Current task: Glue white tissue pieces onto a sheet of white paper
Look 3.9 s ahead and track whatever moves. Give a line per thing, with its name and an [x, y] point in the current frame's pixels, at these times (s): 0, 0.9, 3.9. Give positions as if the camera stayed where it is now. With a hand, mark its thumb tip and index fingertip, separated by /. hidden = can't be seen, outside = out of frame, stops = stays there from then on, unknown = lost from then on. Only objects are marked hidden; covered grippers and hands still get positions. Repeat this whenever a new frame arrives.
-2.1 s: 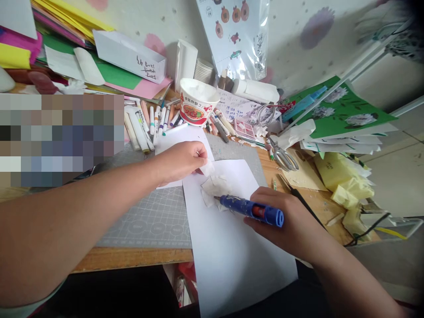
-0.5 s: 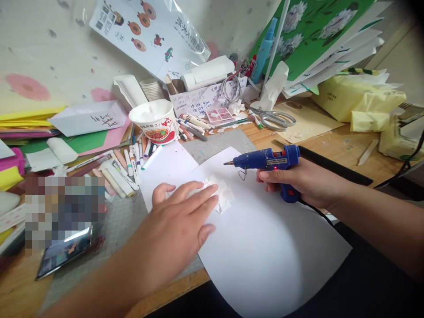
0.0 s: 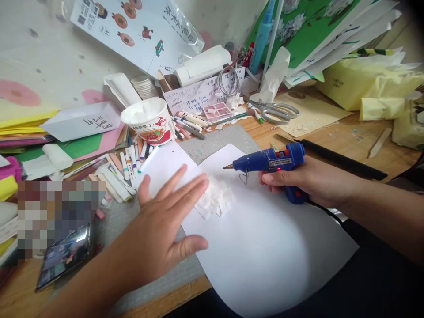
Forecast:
blue hot glue gun: [273, 163] [273, 167] [221, 196]
left hand: [210, 245]/[209, 187] [185, 195]/[183, 164] [246, 223]/[232, 195]
right hand: [259, 178]/[267, 177] [263, 186]/[267, 181] outside

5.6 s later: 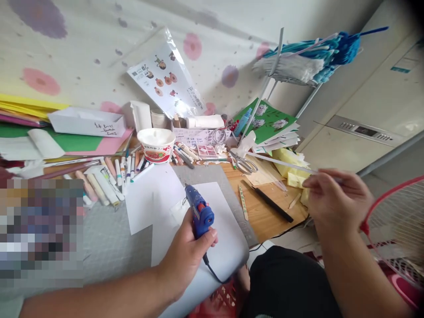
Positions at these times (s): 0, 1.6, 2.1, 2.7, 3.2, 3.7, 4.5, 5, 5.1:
blue hot glue gun: [199, 210] [203, 212] [206, 211] [209, 205] [235, 176] [208, 205] stops
long translucent glue stick: [291, 166] hidden [313, 255] [288, 260] [283, 184] [254, 186] [243, 190] [246, 195] [245, 199]
left hand: [214, 225]/[207, 209] [218, 235]/[212, 216] [223, 237]/[215, 219] [223, 237]/[212, 207] [222, 255]/[223, 231] [232, 269]/[232, 268] [227, 258]/[226, 262] [226, 254]/[227, 261] [226, 254]/[227, 260]

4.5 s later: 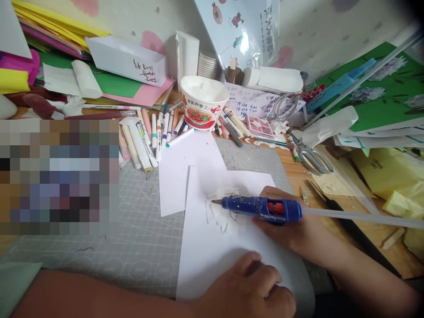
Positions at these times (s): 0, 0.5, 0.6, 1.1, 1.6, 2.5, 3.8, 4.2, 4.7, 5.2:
long translucent glue stick: [363, 218] [372, 231] [367, 239] [371, 240] [372, 236] [369, 239] [373, 231] [373, 238] [372, 236] [374, 240]
left hand: [288, 303]/[280, 301] [293, 304]/[285, 303] [292, 304]/[285, 301] outside/[282, 303] [289, 306]/[282, 304] [279, 298]/[278, 303] [285, 300]/[281, 303] [289, 305]/[283, 306] stops
right hand: [254, 217]/[266, 221] [254, 212]/[263, 217] [252, 216]/[258, 217] [254, 216]/[264, 223] [256, 212]/[266, 218] [259, 210]/[267, 219] [265, 206]/[277, 217] [257, 206]/[268, 215] [261, 206]/[267, 214] [262, 205]/[268, 214]

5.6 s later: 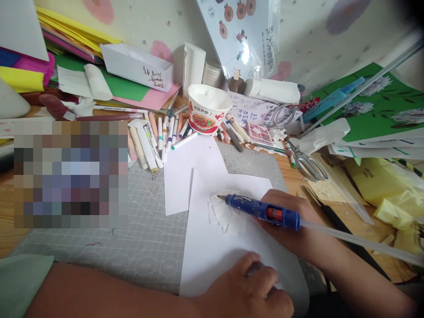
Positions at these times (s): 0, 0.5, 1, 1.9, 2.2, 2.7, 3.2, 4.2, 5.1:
blue hot glue gun: [262, 210] [258, 212] [259, 209] [263, 209] [265, 209] [263, 212] [264, 214] [264, 209] [420, 220]
long translucent glue stick: [363, 242] [360, 242] [360, 240] [362, 245] [365, 241] [364, 243] [364, 245] [365, 243] outside
left hand: [286, 302]/[278, 304] [292, 309]/[279, 304] [295, 317]/[279, 305] [280, 301]/[276, 304] [278, 301]/[277, 303] [281, 297]/[280, 302] [284, 306]/[278, 303] [295, 315]/[280, 304] [271, 305]/outside
right hand: [263, 215]/[268, 223] [261, 215]/[272, 224] [262, 213]/[272, 222] [263, 214]/[266, 220] [268, 213]/[274, 222] [266, 216]/[276, 226] [265, 215]/[277, 227] [265, 211]/[269, 219] [382, 212]/[378, 210]

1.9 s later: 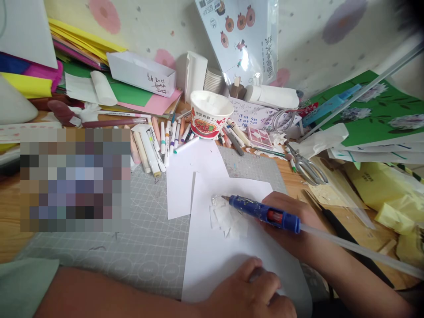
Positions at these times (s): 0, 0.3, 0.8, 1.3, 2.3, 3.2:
blue hot glue gun: [264, 213] [267, 213] [265, 216] [266, 219] [265, 213] [421, 225]
long translucent glue stick: [363, 250] [366, 245] [365, 248] [365, 250] [366, 248] outside
left hand: [282, 307]/[279, 310] [281, 308]/[280, 310] [284, 303]/[283, 309] [287, 312]/[280, 310] outside/[282, 310] [274, 312]/outside
right hand: [264, 218]/[268, 224] [269, 217]/[276, 226] [267, 220]/[278, 230] [267, 220]/[278, 231] [266, 216]/[270, 224] [383, 216]/[379, 214]

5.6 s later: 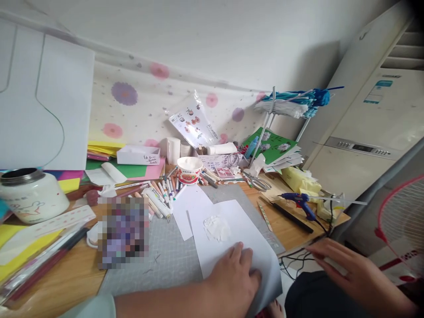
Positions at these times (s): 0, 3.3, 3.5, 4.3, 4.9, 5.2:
red and white paper bowl: [189, 170] [203, 183] [200, 183] [204, 182] stops
wooden craft stick: [264, 215] [264, 215] [264, 215] [264, 215] [268, 211] [252, 179]
small white tissue piece: hidden hidden hidden [239, 217] [205, 209] [210, 209]
right hand: [316, 259]/[309, 255] [215, 188]/[212, 182] [209, 185]/[204, 182] [248, 214]/[245, 212] [270, 214]/[266, 218] [251, 180]/[252, 180]

